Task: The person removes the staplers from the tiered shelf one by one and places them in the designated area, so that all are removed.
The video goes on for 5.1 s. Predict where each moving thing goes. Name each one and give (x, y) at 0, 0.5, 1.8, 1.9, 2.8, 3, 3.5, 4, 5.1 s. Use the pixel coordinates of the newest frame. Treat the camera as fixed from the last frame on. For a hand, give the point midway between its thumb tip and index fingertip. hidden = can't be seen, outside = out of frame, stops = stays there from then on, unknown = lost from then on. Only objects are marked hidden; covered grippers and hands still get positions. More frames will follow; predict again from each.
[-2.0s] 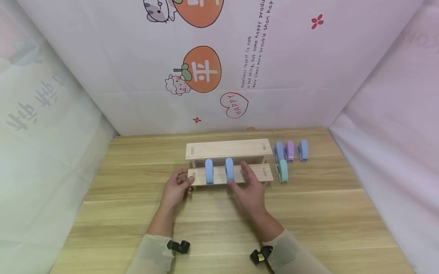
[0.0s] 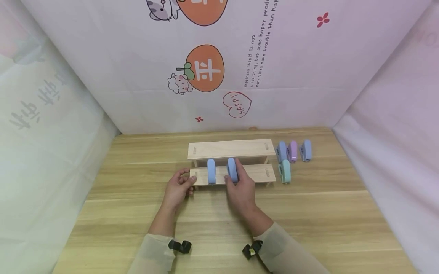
light blue stapler: (233, 170) (232, 170) (244, 168) (244, 169) (255, 168) (258, 167) (264, 166) (268, 166) (277, 167)
right hand: (236, 166) (236, 168) (247, 165) (248, 165) (259, 164) (261, 164) (267, 164) (272, 163) (282, 164)

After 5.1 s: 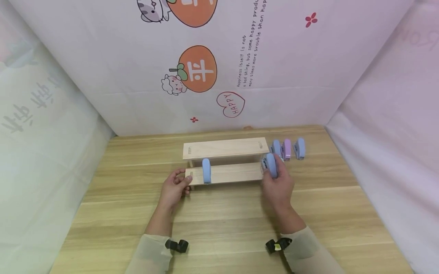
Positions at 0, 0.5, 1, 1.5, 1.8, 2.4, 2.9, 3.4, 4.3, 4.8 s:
light blue stapler: (270, 165) (277, 164) (285, 163) (291, 161) (294, 161) (295, 162) (294, 164) stops
right hand: (275, 162) (281, 161) (289, 159) (295, 158) (298, 159) (298, 159) (298, 161) stops

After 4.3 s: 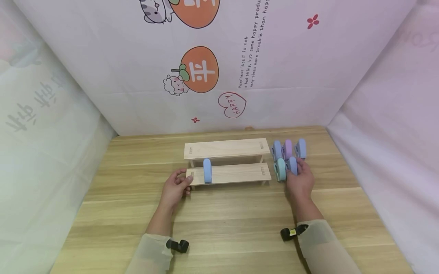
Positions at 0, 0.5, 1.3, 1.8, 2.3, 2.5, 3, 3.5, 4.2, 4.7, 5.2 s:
right hand: (297, 164) (297, 164) (303, 161) (302, 159) (298, 158) (294, 158) (284, 158) (277, 159) (273, 159) (264, 161) (257, 162)

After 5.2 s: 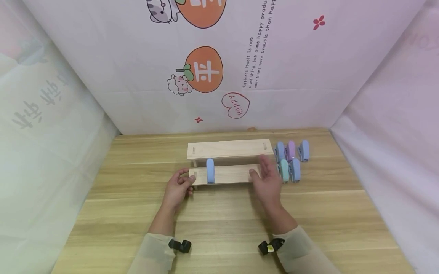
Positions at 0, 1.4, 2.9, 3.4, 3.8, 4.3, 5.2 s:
light blue stapler: (211, 170) (211, 170) (211, 170) (210, 170) (210, 170) (212, 170) (220, 168)
right hand: (260, 163) (239, 167) (213, 171) (213, 170) (214, 169) (216, 170) (225, 167)

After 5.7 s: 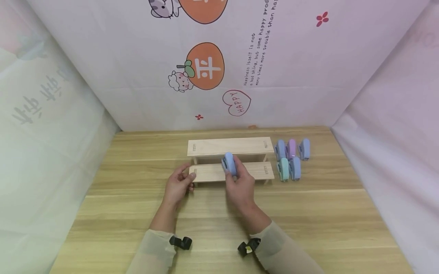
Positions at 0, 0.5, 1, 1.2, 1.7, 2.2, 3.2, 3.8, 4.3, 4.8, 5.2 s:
light blue stapler: (230, 164) (242, 162) (249, 162) (251, 162) (257, 163) (264, 164) (277, 167) (285, 167) (295, 167) (303, 166) (308, 165)
right hand: (234, 163) (247, 162) (254, 162) (257, 162) (261, 163) (269, 164) (282, 167) (290, 168) (298, 168) (307, 166) (311, 165)

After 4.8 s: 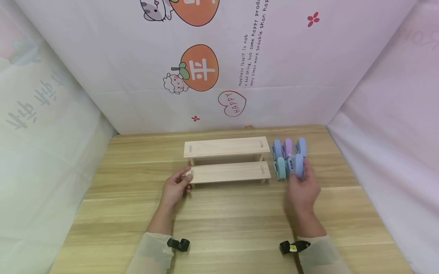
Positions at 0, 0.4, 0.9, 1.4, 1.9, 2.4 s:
light blue stapler: (298, 165) (304, 164) stops
right hand: (302, 165) (307, 164) (312, 163) stops

